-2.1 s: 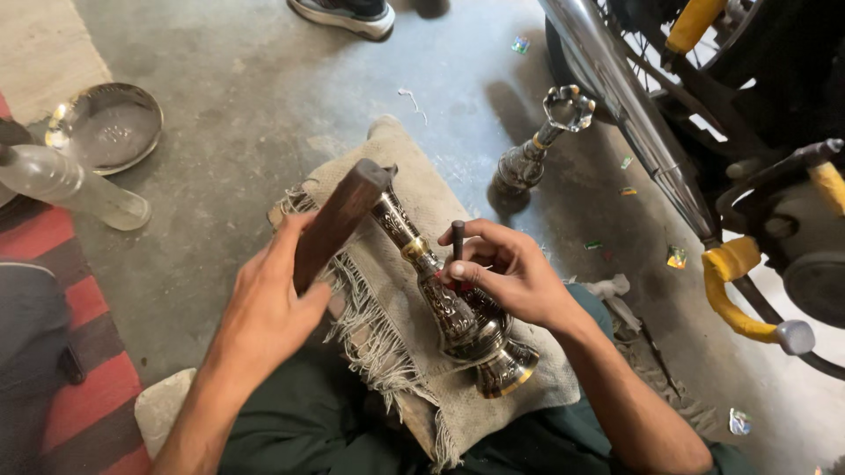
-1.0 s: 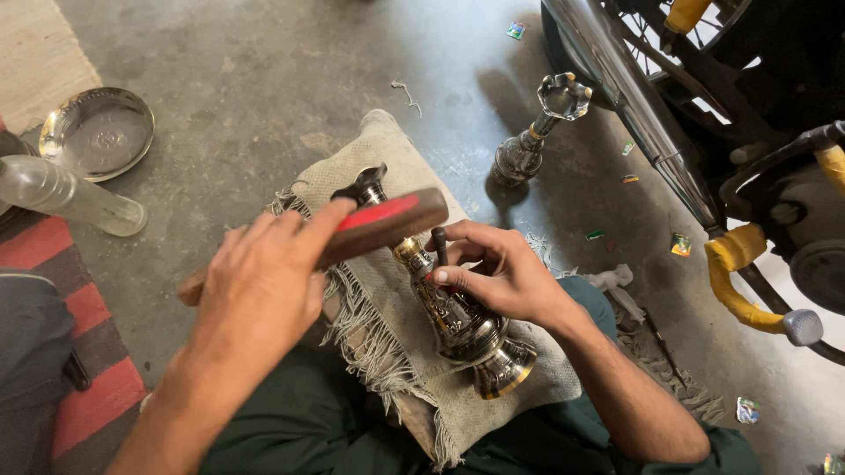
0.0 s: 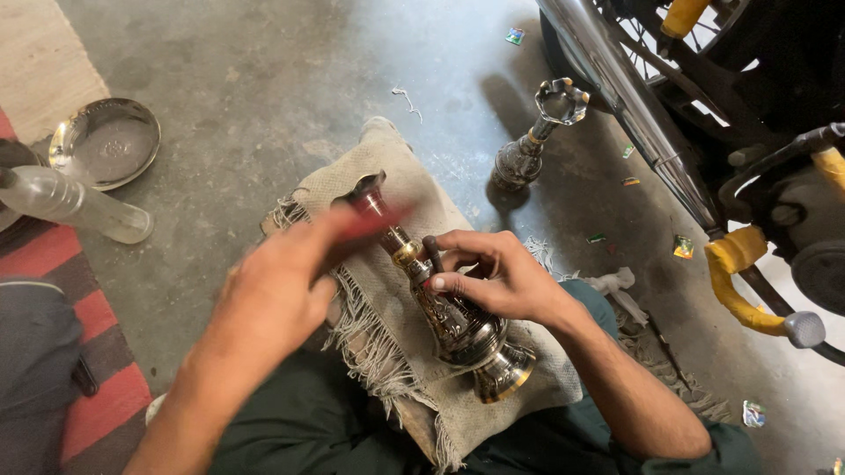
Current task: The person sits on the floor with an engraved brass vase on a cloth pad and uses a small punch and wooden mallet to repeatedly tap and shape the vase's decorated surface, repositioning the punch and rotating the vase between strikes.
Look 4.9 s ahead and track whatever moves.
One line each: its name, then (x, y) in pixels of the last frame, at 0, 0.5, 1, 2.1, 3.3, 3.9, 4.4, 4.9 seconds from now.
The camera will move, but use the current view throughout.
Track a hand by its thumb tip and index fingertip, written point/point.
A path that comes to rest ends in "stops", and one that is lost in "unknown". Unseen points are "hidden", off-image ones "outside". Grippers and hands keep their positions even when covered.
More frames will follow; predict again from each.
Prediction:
wooden mallet with red stripe: (337, 244) (367, 253) (383, 243) (415, 219) (436, 191) (478, 224) (461, 306) (523, 219)
small metal punch: (434, 261) (454, 264) (467, 261) (489, 246) (522, 235) (572, 237) (591, 241) (587, 247)
left hand: (333, 272)/(339, 197) (343, 283)/(359, 206) (359, 287)/(369, 206) (382, 264)/(394, 182) (404, 258)/(430, 162) (416, 289)/(426, 194) (481, 335)/(453, 280) (446, 266)/(475, 151)
right hand: (437, 286)/(425, 253) (457, 290)/(444, 258) (473, 287)/(455, 260) (502, 275)/(480, 247) (534, 263)/(500, 239) (583, 265)/(556, 250) (595, 268)/(563, 224) (587, 270)/(563, 228)

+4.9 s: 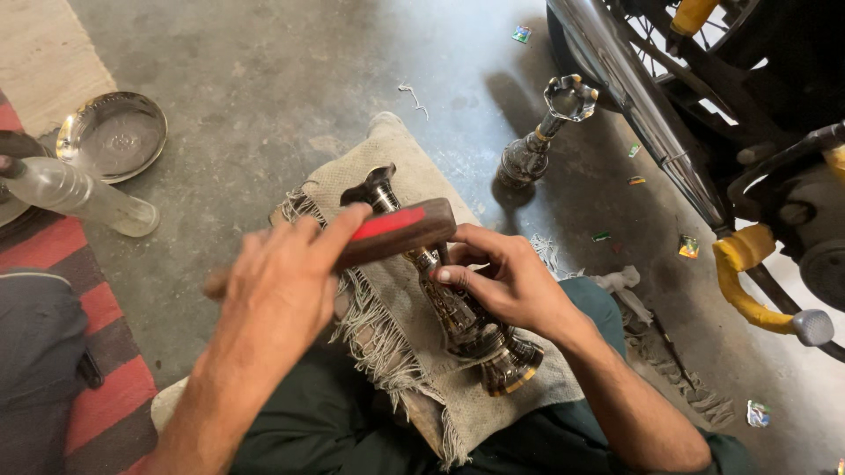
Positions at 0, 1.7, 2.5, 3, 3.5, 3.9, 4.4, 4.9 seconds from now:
wooden mallet with red stripe: (343, 247) (416, 450) (400, 440) (360, 385) (348, 307) (349, 307) (354, 297) (333, 309)
small metal punch: (442, 257) hidden (433, 269) stops
engraved brass vase: (450, 296) (438, 282) (458, 286) stops
left hand: (334, 270)/(348, 195) (544, 346)/(551, 321) (394, 411)/(382, 388) (398, 417)/(375, 360) (368, 345)/(347, 281) (363, 336)/(348, 266) (348, 333)/(346, 266) (350, 328)/(326, 260)
right hand: (438, 274)/(429, 243) outside (440, 300)/(433, 277) (444, 302)/(432, 275) (444, 304)/(433, 276) (444, 305)/(426, 274) (442, 300)/(425, 271) (442, 298)/(427, 270)

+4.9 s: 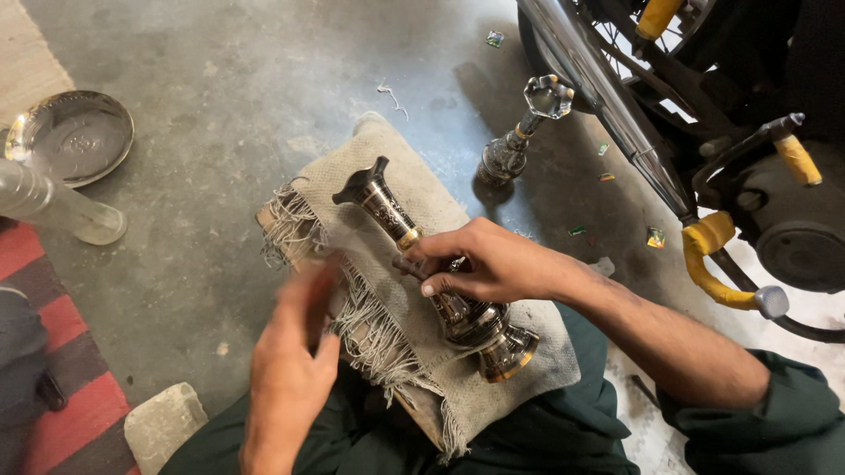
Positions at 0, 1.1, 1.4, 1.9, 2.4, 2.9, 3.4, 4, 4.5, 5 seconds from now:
wooden mallet with red stripe: (317, 306) (326, 322) (311, 291) (307, 284) (310, 288) (341, 273) (334, 268) (311, 267) (300, 283) (321, 284)
small metal punch: (413, 269) (420, 256) (420, 257) (421, 247) (413, 257) (411, 259) (409, 258) (409, 258) (418, 243) (416, 256)
left hand: (332, 328)/(306, 260) (350, 355)/(330, 331) (334, 335)/(306, 282) (327, 330)/(299, 274) (329, 335)/(299, 281) (321, 321)/(309, 245) (326, 313)/(307, 248) (320, 306)/(290, 239) (331, 318)/(304, 265) (340, 325)/(324, 300)
right hand: (426, 293)/(410, 266) (430, 281)/(409, 249) (428, 284)/(405, 249) (425, 270)/(404, 244) (422, 284)/(401, 258) (421, 283)/(398, 257) (422, 280)/(396, 252) (422, 281)/(395, 255) (422, 264)/(404, 247) (422, 281)/(402, 247)

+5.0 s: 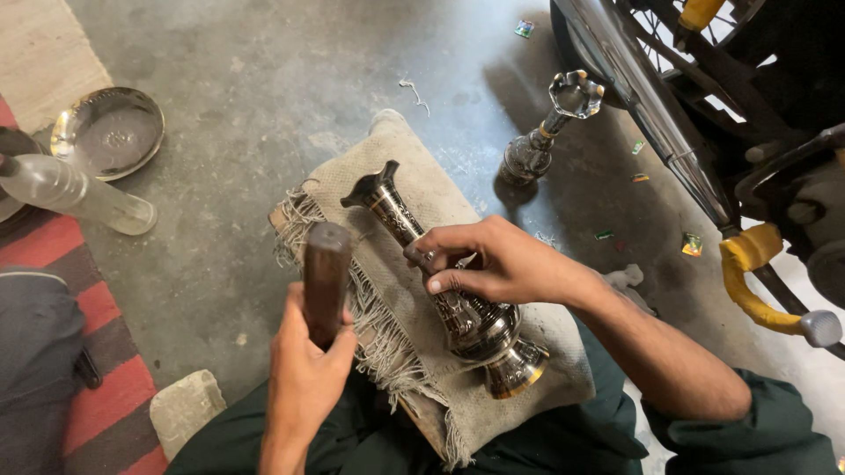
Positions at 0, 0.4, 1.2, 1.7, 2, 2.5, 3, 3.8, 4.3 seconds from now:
wooden mallet with red stripe: (325, 290) (345, 295) (333, 300) (364, 265) (349, 243) (350, 252) (361, 252) (363, 255) (345, 253)
small metal punch: (425, 264) (415, 279) (439, 265) (439, 261) (438, 259) (437, 258) (439, 260) stops
left hand: (348, 327)/(333, 302) (336, 338)/(322, 272) (349, 346)/(332, 305) (346, 309)/(351, 231) (346, 287)/(338, 210) (348, 290)/(350, 220) (343, 290)/(345, 219) (342, 295)/(346, 226) (342, 303)/(333, 234)
right hand: (430, 291)/(411, 253) (428, 300)/(404, 270) (444, 288)/(429, 253) (444, 285)/(425, 250) (445, 284)/(424, 249) (446, 281)/(429, 250) (447, 281)/(428, 254) (447, 286)/(425, 263) (446, 289)/(420, 271)

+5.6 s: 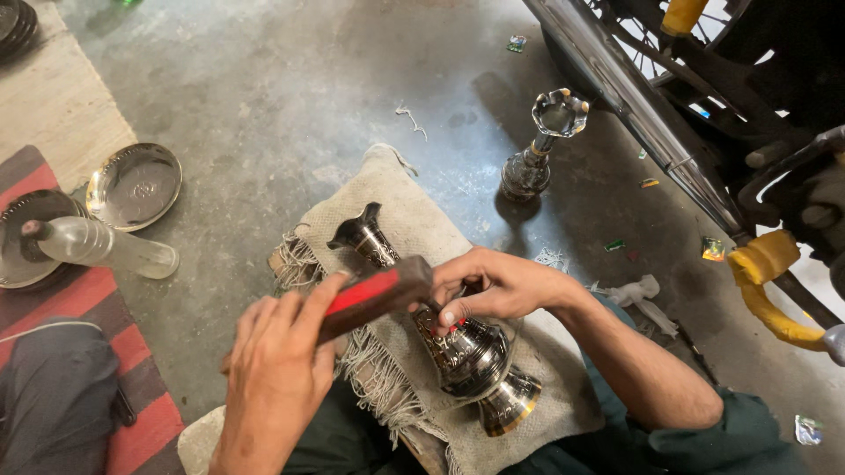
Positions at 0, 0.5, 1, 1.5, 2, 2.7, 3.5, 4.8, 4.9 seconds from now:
wooden mallet with red stripe: (346, 307) (310, 297) (313, 298) (346, 428) (365, 441) (403, 467) (403, 467) (335, 290) (361, 302)
small metal punch: (434, 305) (429, 298) (427, 302) (522, 246) (530, 275) (566, 270) (432, 287) (424, 295) (428, 296)
engraved brass vase: (444, 330) (444, 330) (444, 330) (444, 330) (444, 330) (449, 310) stops
left hand: (327, 341)/(333, 273) (331, 340)/(301, 272) (335, 339)/(302, 268) (358, 407)/(342, 375) (494, 424)/(484, 401) (568, 385)/(561, 377) (542, 427)/(546, 411) (351, 329)/(324, 262) (352, 329)/(333, 263)
right hand: (444, 323)/(413, 307) (439, 320)/(409, 298) (441, 323)/(412, 307) (521, 259)/(509, 233) (528, 288)/(516, 254) (561, 295)/(555, 274) (442, 318)/(425, 294) (434, 321)/(411, 287) (438, 321)/(415, 287)

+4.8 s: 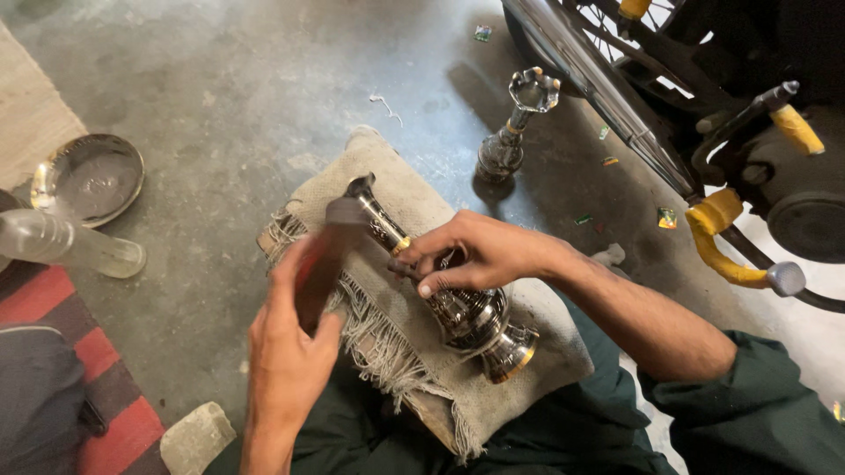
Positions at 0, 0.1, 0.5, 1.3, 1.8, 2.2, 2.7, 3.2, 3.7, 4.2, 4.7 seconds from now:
wooden mallet with red stripe: (321, 270) (348, 281) (334, 277) (327, 275) (292, 336) (314, 316) (329, 239) (331, 220) (313, 225) stops
small metal punch: (409, 272) (413, 273) (409, 268) (413, 267) (438, 220) (422, 241) (425, 240) (420, 237) stops
left hand: (337, 312)/(305, 245) (337, 313)/(315, 245) (338, 310)/(322, 243) (327, 312)/(309, 242) (353, 342)/(315, 304) (352, 341)/(330, 307) (319, 285)/(307, 228) (324, 273)/(328, 202) (312, 267)/(315, 198) (311, 267)/(309, 201) (314, 267)/(308, 205)
right hand: (421, 296)/(396, 265) (425, 296)/(399, 266) (423, 291)/(398, 264) (424, 289)/(397, 263) (438, 241)/(426, 229) (426, 261)/(410, 243) (426, 258)/(412, 226) stops

